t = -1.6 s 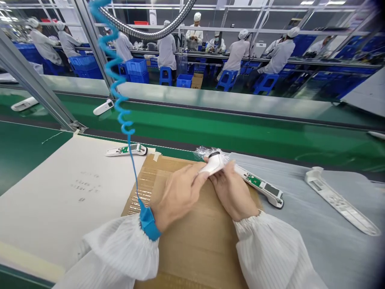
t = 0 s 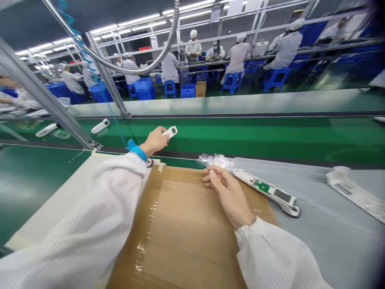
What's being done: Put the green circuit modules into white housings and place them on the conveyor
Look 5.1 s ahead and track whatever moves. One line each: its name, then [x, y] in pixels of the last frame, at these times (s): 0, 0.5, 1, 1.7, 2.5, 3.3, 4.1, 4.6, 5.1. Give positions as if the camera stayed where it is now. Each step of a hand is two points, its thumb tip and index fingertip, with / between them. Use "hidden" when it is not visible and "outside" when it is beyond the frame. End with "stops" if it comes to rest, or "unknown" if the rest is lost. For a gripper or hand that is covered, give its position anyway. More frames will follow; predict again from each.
white thermometer body with green circuit board: [170, 133] [97, 131] stops
white housing cover with window: [170, 132] [97, 130] stops
white thermometer body with green circuit board: [266, 190] [266, 190] [260, 185] [211, 193] [199, 176] [177, 167] [199, 173] [190, 174] [205, 173]
white housing cover with window: [358, 193] [358, 193] [358, 193] [358, 193] [358, 193] hidden [288, 168] [209, 172] [205, 176]
left hand: [169, 139]/[167, 135] [149, 157]/[149, 152] [196, 178]/[199, 175] [210, 198]/[210, 197] [191, 179]/[197, 175] [182, 165]/[182, 171] [203, 188]/[199, 178] [190, 169]/[191, 177] [202, 180]/[204, 166]
right hand: [210, 170]/[206, 170] [208, 172]/[206, 171] [265, 184]/[268, 178] [225, 180]/[222, 180] [204, 169]/[202, 172] [262, 163]/[264, 164] [271, 164]/[271, 166] [209, 170]/[208, 158] [207, 173]/[205, 163]

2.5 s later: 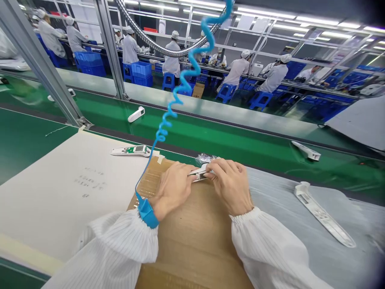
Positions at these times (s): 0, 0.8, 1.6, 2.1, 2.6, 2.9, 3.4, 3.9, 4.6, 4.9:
white thermometer body with green circuit board: [198, 173] [177, 162] [198, 171] [186, 170] [200, 171] [211, 184] [193, 178] [201, 173] [164, 124] [160, 124]
white housing cover with window: [324, 215] hidden [279, 177] [209, 171] [203, 174] [212, 187] [195, 181] [201, 178] [164, 123] [160, 123]
left hand: [194, 175]/[200, 172] [191, 160]/[188, 166] [210, 185]/[206, 176] [197, 165]/[194, 173] [207, 177]/[210, 165] [210, 194]/[213, 182] [215, 184]/[207, 166] [211, 178]/[205, 166] [176, 120]/[171, 121] [182, 148]/[180, 147]
right hand: [209, 167]/[206, 170] [254, 170]/[254, 171] [266, 172]/[264, 174] [218, 169]/[214, 157] [213, 171]/[210, 162] [239, 162]/[222, 169] [223, 164]/[206, 169] [231, 163]/[213, 164] [222, 166]/[211, 163] [219, 166]/[210, 163]

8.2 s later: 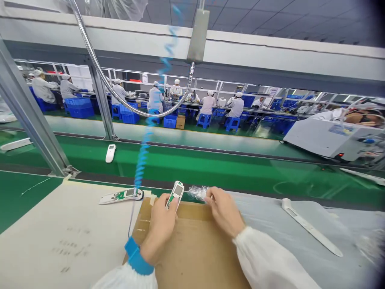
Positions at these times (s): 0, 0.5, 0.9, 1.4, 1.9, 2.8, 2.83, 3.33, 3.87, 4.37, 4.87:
white thermometer body with green circuit board: [174, 197] [185, 207] [188, 210] [180, 204] [187, 199] [217, 216] [218, 217] [206, 211] [196, 213] [216, 216] [222, 219]
white housing cover with window: [310, 227] [273, 218] [242, 211] [202, 202] [208, 223] [215, 222] [216, 223] [203, 215] [193, 218] [215, 220] [221, 221]
left hand: [178, 198]/[178, 201] [201, 210]/[195, 211] [205, 215]/[200, 212] [195, 209]/[187, 211] [184, 198]/[185, 197] [206, 235]/[205, 219] [204, 237]/[204, 225] [207, 225]/[199, 204] [203, 217]/[201, 200] [201, 232]/[198, 221] [205, 223]/[204, 222]

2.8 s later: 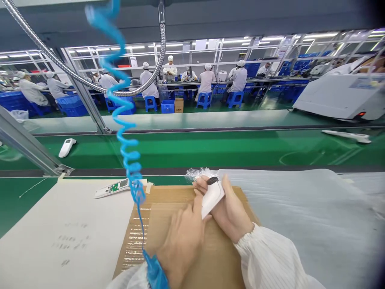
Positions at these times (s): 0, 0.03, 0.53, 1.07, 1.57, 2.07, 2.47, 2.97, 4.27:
white thermometer body with green circuit board: [209, 200] [211, 201] [195, 197] [182, 201] [209, 200] [215, 203] [203, 199] [200, 199] [131, 143]
white housing cover with window: [211, 204] [213, 205] [195, 200] [183, 205] [211, 203] [216, 204] [202, 197] [198, 198] [130, 142]
left hand: [204, 217]/[204, 200] [203, 219]/[203, 206] [204, 208]/[195, 187] [199, 200]/[197, 183] [200, 213]/[197, 203] [203, 205]/[203, 203] [211, 204]/[205, 214] [192, 186]/[205, 206] [135, 186]/[126, 191]
right hand: [222, 175]/[206, 181] [224, 174]/[210, 184] [210, 181]/[197, 187] [202, 188]/[195, 192] [216, 177]/[208, 185] [219, 177]/[214, 186] [218, 176]/[201, 177] [211, 182]/[199, 177] [198, 188]/[194, 186]

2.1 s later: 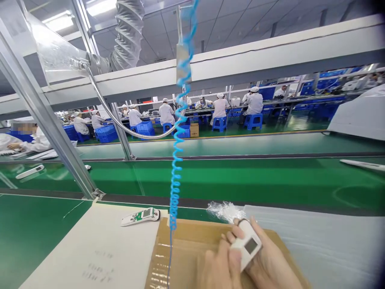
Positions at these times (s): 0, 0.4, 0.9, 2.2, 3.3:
white thermometer body with green circuit board: [244, 249] [229, 241] [227, 242] [160, 178] [160, 178]
white housing cover with window: [245, 250] [229, 239] [224, 240] [160, 177] [160, 177]
white thermometer body with green circuit board: [141, 217] [141, 217] [141, 217] [144, 217] [196, 224]
left hand: [232, 251]/[231, 249] [241, 250]/[235, 264] [216, 225]/[233, 252] [158, 217]/[149, 222] [204, 223]/[197, 220]
right hand: [246, 216]/[242, 227] [244, 216]/[225, 215] [237, 222]/[223, 214] [223, 228]/[218, 224] [275, 221]/[274, 216]

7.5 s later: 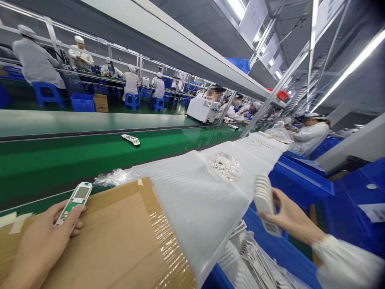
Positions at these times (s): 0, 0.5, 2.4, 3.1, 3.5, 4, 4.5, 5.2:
white thermometer body with green circuit board: [73, 206] [75, 207] [75, 205] [77, 202] [74, 208] [73, 199] [60, 195] [108, 198]
stack of white housing covers: [265, 204] [184, 179] hidden [180, 182] stops
white housing cover with window: hidden hidden hidden [179, 178] [170, 182] [96, 190] [92, 199] [110, 201]
left hand: [82, 204]/[77, 207] [85, 203]/[81, 203] [74, 197]/[72, 194] [90, 206]/[89, 203] [89, 214]/[94, 202] [88, 200]/[87, 202] [51, 195]/[71, 196] [106, 207]/[108, 193]
right hand: [261, 209]/[260, 190] [186, 178]/[178, 185] outside [180, 176]/[181, 175] [165, 176]/[173, 177] [93, 194]/[97, 179] [103, 193]/[102, 184] [124, 170]/[106, 183]

